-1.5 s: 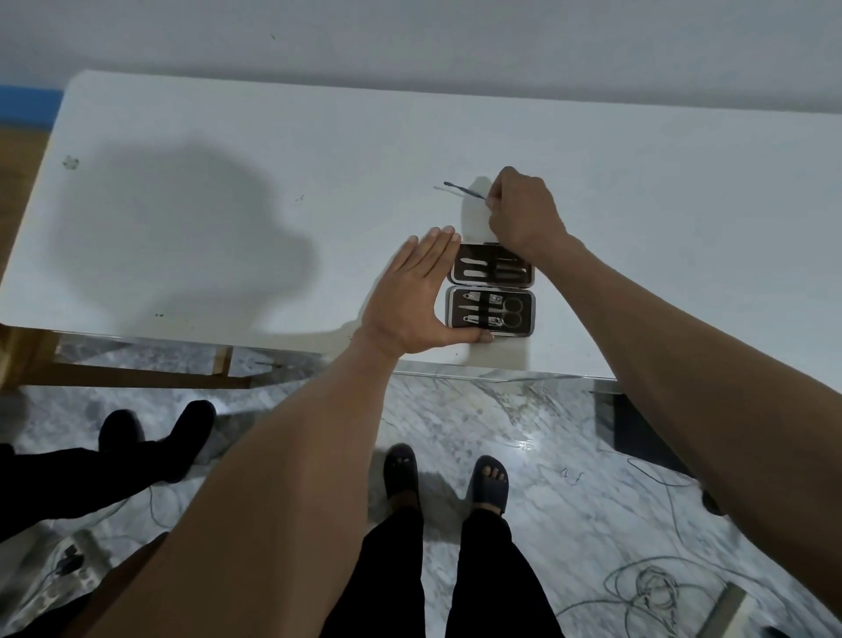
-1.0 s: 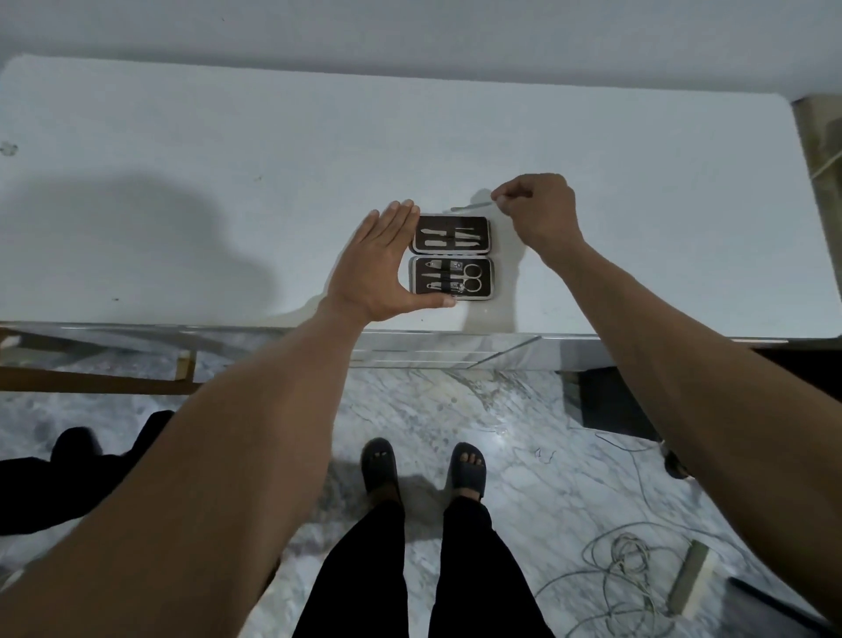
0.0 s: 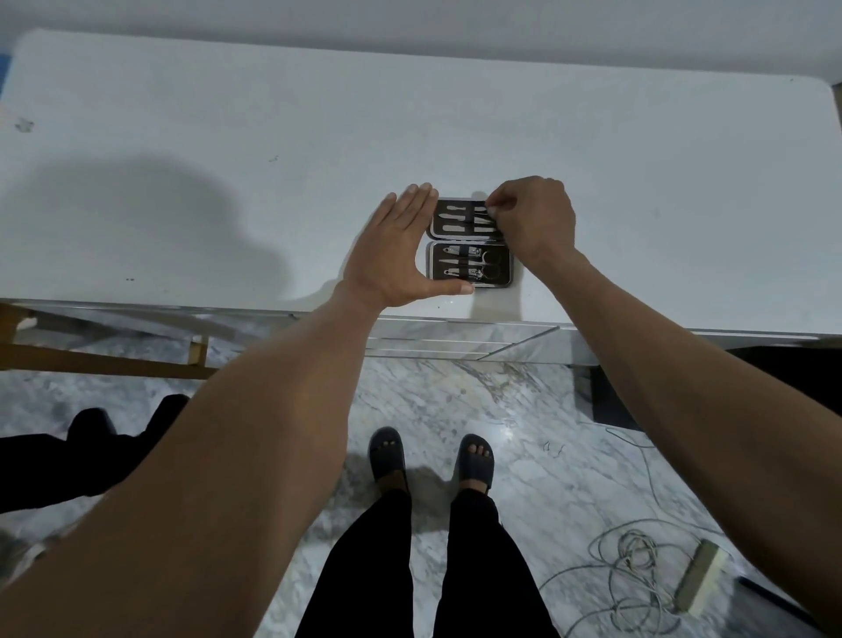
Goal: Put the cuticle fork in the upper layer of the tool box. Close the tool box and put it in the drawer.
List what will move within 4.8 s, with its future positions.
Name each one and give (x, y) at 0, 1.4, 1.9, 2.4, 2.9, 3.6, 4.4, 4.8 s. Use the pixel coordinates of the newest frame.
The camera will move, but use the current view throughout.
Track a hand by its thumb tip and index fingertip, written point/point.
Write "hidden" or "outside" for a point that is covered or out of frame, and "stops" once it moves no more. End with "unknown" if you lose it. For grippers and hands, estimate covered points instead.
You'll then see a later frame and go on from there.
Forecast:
white cabinet drawer: (454, 330) (454, 330) (454, 330) (454, 330) (454, 330) (424, 336) (423, 346) (422, 385)
left hand: (471, 283)/(427, 188) (467, 269)/(417, 185) (467, 272)/(420, 186) (469, 293)/(452, 241) (463, 299)/(447, 244) (378, 372)/(345, 331) (376, 400)/(342, 350) (365, 480)/(334, 429)
right hand: (502, 207)/(487, 206) (512, 245)/(511, 231) (508, 273)/(498, 261) (491, 286)/(506, 240) (485, 287)/(503, 237) (493, 384)/(509, 338) (487, 396)/(512, 361) (484, 481)/(512, 442)

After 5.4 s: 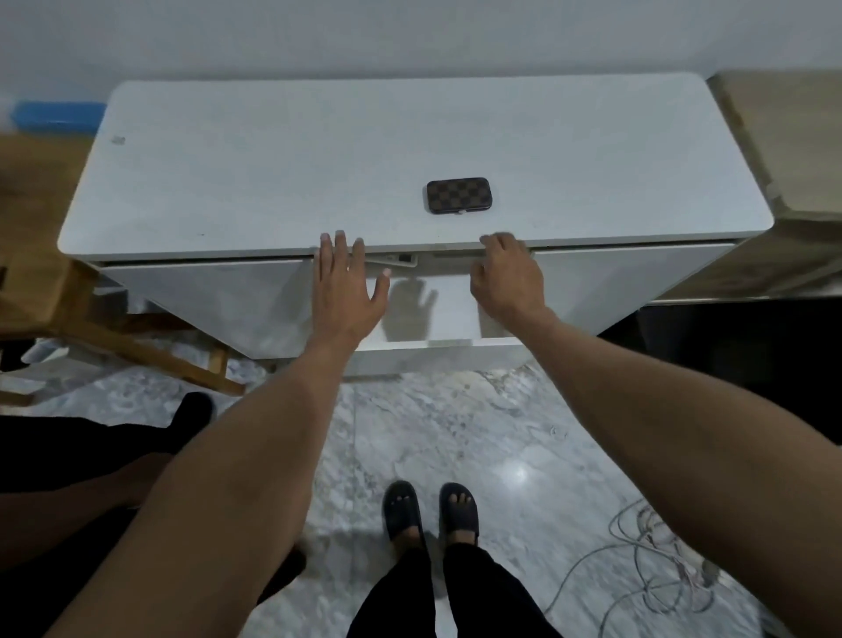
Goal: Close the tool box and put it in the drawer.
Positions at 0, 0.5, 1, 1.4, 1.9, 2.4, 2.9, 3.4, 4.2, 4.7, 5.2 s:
brown checkered manicure case: (459, 195) (456, 196) (455, 196) (449, 231) (442, 289) (429, 308) (428, 313) (434, 312) (434, 312) (434, 312) hidden
white cabinet drawer: (432, 322) (432, 322) (432, 322) (432, 322) (432, 322) (432, 322) (432, 322) (432, 322) (433, 313) (430, 288) (427, 287)
left hand: (382, 270)/(354, 243) (379, 213)/(338, 183) (379, 215)/(339, 183) (376, 217)/(341, 187) (373, 216)/(345, 188) (369, 218)/(342, 191) (372, 218)/(343, 190) (375, 254)/(343, 220) (394, 364)/(364, 326) (394, 305)/(363, 269) (401, 291)/(361, 261)
right hand: (479, 263)/(487, 246) (431, 215)/(445, 175) (428, 211)/(445, 182) (430, 258)/(446, 212) (427, 313)/(437, 273) (423, 324)/(427, 296) (427, 312)/(430, 292) (469, 298)/(475, 269) (477, 368)/(495, 323) (468, 311)/(490, 265) (463, 298)/(487, 255)

